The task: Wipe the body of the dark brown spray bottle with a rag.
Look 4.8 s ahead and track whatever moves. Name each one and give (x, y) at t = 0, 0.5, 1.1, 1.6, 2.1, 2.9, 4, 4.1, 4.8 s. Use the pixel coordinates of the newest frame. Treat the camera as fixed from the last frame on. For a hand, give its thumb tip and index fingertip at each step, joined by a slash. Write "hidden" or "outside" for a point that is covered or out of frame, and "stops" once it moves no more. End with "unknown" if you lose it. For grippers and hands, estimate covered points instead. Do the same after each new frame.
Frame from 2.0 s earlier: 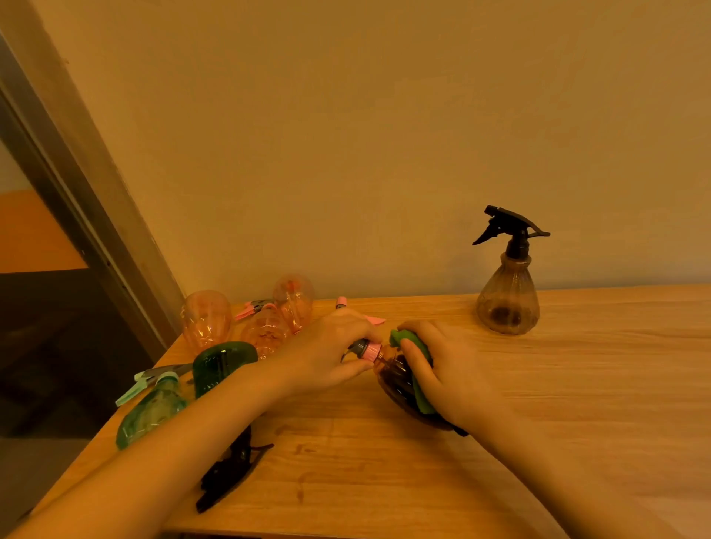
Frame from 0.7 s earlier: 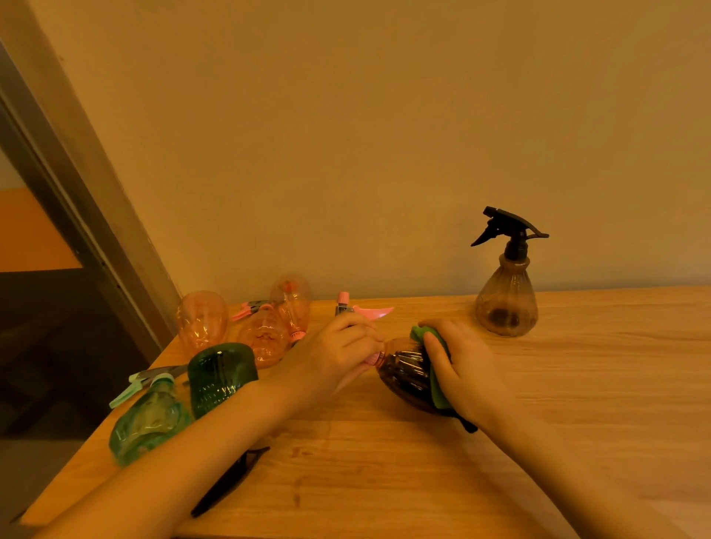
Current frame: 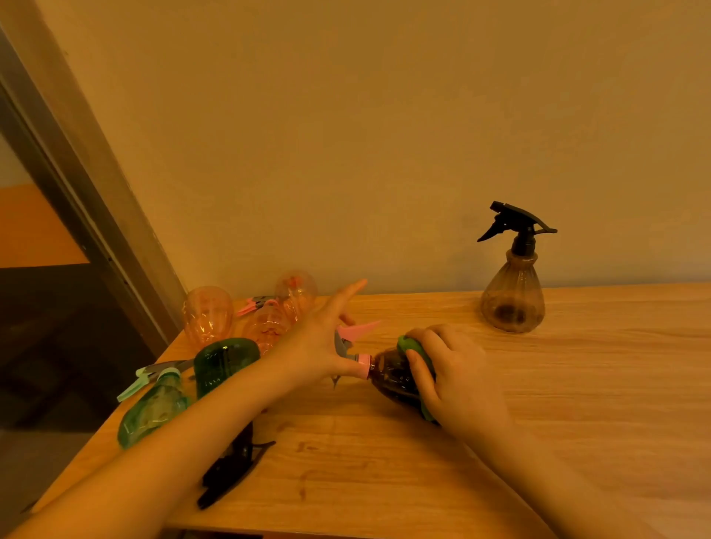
dark brown spray bottle with pink trigger: (392, 373) (403, 378) (419, 375) (415, 374) (426, 372) (443, 367) (418, 335) (411, 331) (390, 307)
green rag with black trim: (416, 358) (430, 384) (472, 383) (452, 379) (483, 381) (488, 379) (459, 345) (452, 340) (516, 392)
left hand: (373, 369)/(370, 282) (377, 362)/(375, 322) (372, 367)/(365, 337) (378, 359)/(369, 343) (377, 369)/(372, 350) (443, 392)/(450, 323) (439, 368)/(432, 292) (436, 362)/(420, 288) (390, 333)/(403, 279)
right hand: (409, 350)/(406, 340) (406, 337)/(395, 327) (451, 331)/(441, 341) (434, 333)/(424, 330) (484, 349)/(466, 331) (489, 347)/(476, 332) (461, 304)/(451, 276) (453, 303)/(442, 274) (497, 358)/(495, 339)

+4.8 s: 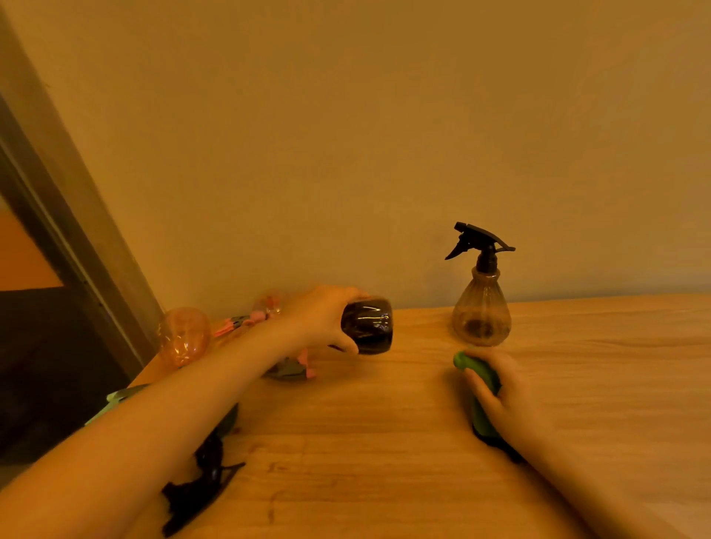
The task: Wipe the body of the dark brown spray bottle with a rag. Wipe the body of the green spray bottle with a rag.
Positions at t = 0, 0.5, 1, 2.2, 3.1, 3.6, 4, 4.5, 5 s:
dark brown spray bottle with pink trigger: (362, 325) (383, 325) (402, 321) (402, 325) (401, 309) stops
green rag with black trim: (480, 405) (487, 404) (487, 403) (490, 404) (477, 411) (448, 414) (440, 414) (430, 414) (430, 408)
dark green spray bottle with black trigger: (223, 425) (223, 425) (223, 425) (223, 425) (223, 425) (209, 421) (201, 418) (258, 406) (304, 380)
left hand: (360, 350)/(373, 297) (374, 340)/(388, 306) (388, 318)/(421, 300) (400, 279)/(416, 260) (347, 249)/(346, 255) unknown
right hand: (463, 372)/(460, 353) (473, 367)/(468, 353) (470, 367)/(465, 353) (478, 370)/(478, 344) (464, 385)/(457, 357) (435, 387)/(426, 363) unknown

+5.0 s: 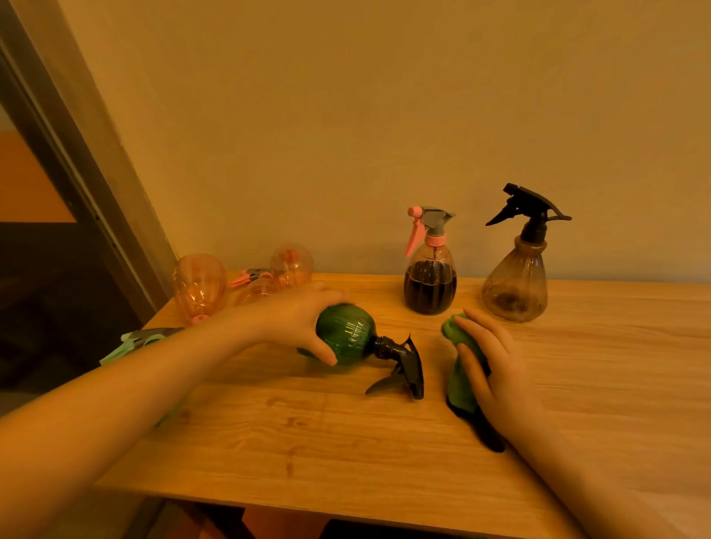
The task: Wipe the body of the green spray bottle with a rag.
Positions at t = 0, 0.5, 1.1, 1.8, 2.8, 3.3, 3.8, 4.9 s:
green rag with black trim: (461, 378) (432, 370) (423, 379) (396, 371) (428, 359) (441, 361) (416, 366) (465, 360)
dark green spray bottle with black trigger: (348, 336) (356, 333) (361, 330) (361, 327) (360, 327) (361, 327) (364, 327) (355, 325)
left hand: (339, 359)/(358, 298) (348, 359)/(369, 297) (351, 357)/(374, 297) (351, 352)/(372, 301) (353, 347)/(373, 298) (354, 349)/(373, 301) (354, 349)/(376, 296) (358, 343)/(353, 294)
right hand: (457, 346)/(453, 316) (420, 339)/(415, 314) (414, 387)/(397, 354) (396, 385)/(378, 358) (419, 360)/(402, 330) (440, 363)/(418, 332) (405, 378)/(391, 350) (455, 353)/(455, 324)

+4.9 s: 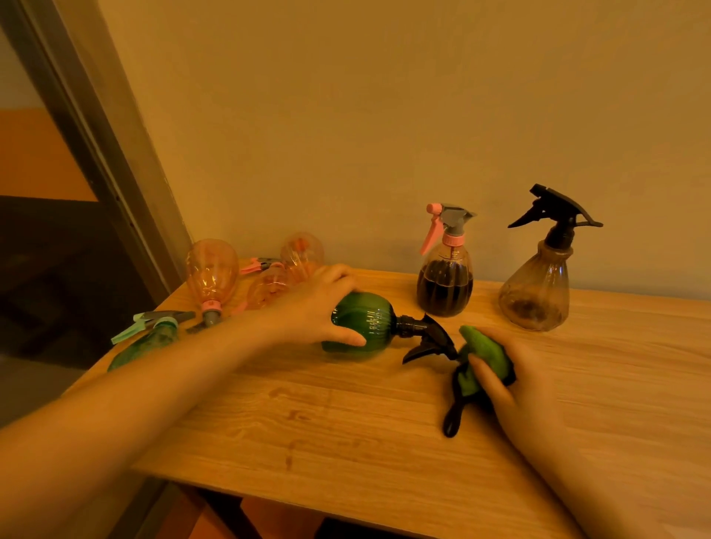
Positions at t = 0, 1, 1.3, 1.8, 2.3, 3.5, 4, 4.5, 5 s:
green rag with black trim: (478, 368) (488, 362) (489, 363) (489, 362) (493, 359) (436, 330) (437, 346) (431, 329) (426, 342)
left hand: (366, 340)/(364, 291) (346, 338)/(366, 292) (348, 323)/(369, 286) (347, 334)/(369, 282) (351, 345)/(376, 300) (354, 340)/(379, 298) (357, 338)/(385, 299) stops
right hand: (467, 359)/(470, 329) (478, 357)/(484, 323) (479, 355)/(483, 324) (480, 355)/(487, 322) (483, 354)/(495, 320) (432, 343)/(427, 315) (434, 359)/(427, 329) (433, 341)/(426, 307) (431, 357)/(416, 327)

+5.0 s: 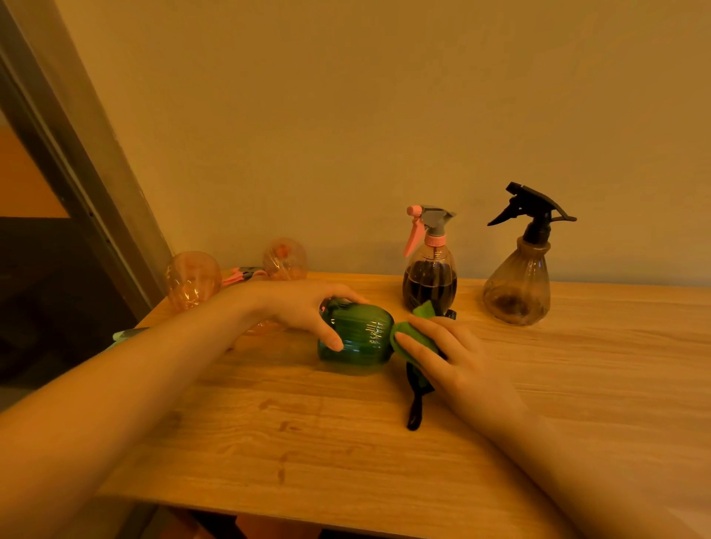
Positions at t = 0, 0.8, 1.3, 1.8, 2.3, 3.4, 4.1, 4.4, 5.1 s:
green rag with black trim: (413, 343) (505, 343) (499, 350) (501, 351) (503, 348) (467, 353) (481, 336) (433, 323) (472, 345)
dark green spray bottle with black trigger: (362, 336) (365, 337) (381, 334) (383, 327) (394, 331) (421, 343) (426, 334) (417, 338) (425, 330)
left hand: (344, 345)/(372, 303) (336, 346)/(375, 301) (377, 306)/(389, 293) (394, 317)/(375, 283) (406, 339)/(418, 298) (375, 350)/(371, 288) (395, 309)/(403, 260) (407, 301)/(418, 256) (396, 299)/(401, 258)
right hand: (419, 358)/(402, 330) (500, 340)/(508, 311) (492, 348)/(495, 318) (492, 347)/(495, 318) (495, 345)/(501, 314) (466, 367)/(462, 333) (482, 341)/(480, 307) (428, 327)/(423, 294) (460, 354)/(464, 308)

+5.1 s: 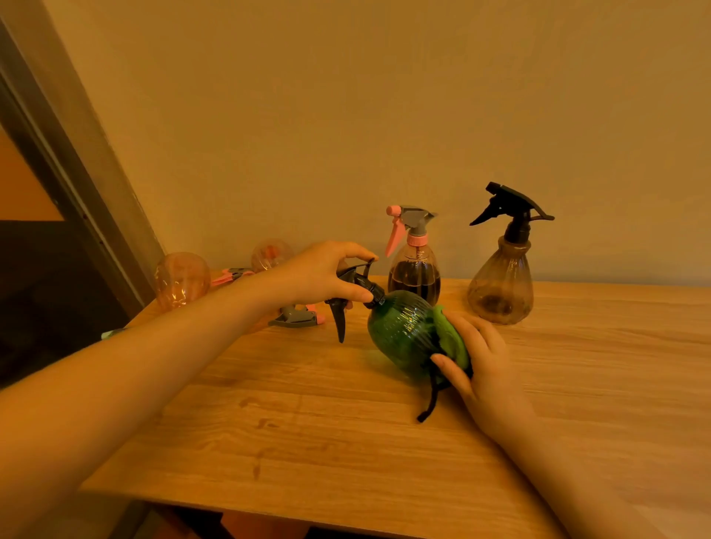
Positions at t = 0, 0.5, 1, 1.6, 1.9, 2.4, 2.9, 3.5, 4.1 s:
green rag with black trim: (448, 342) (413, 319) (450, 334) (416, 320) (437, 328) (446, 339) (444, 341) (404, 328) (450, 334)
dark green spray bottle with black trigger: (402, 328) (395, 329) (408, 325) (393, 327) (399, 320) (404, 331) (406, 329) (391, 337) (409, 318)
left hand: (373, 298)/(380, 258) (388, 295)/(393, 260) (382, 291)/(382, 260) (388, 291)/(385, 268) (372, 293)/(370, 268) (367, 296)/(372, 288) (358, 323)/(377, 299) (356, 306)/(374, 292) (364, 286)/(360, 288)
right hand: (436, 352)/(441, 306) (408, 328)/(402, 296) (441, 347)/(437, 305) (415, 333)/(406, 298) (428, 342)/(424, 303) (437, 345)/(431, 313) (434, 347)/(429, 315) (402, 340)/(388, 310) (446, 364)/(431, 318)

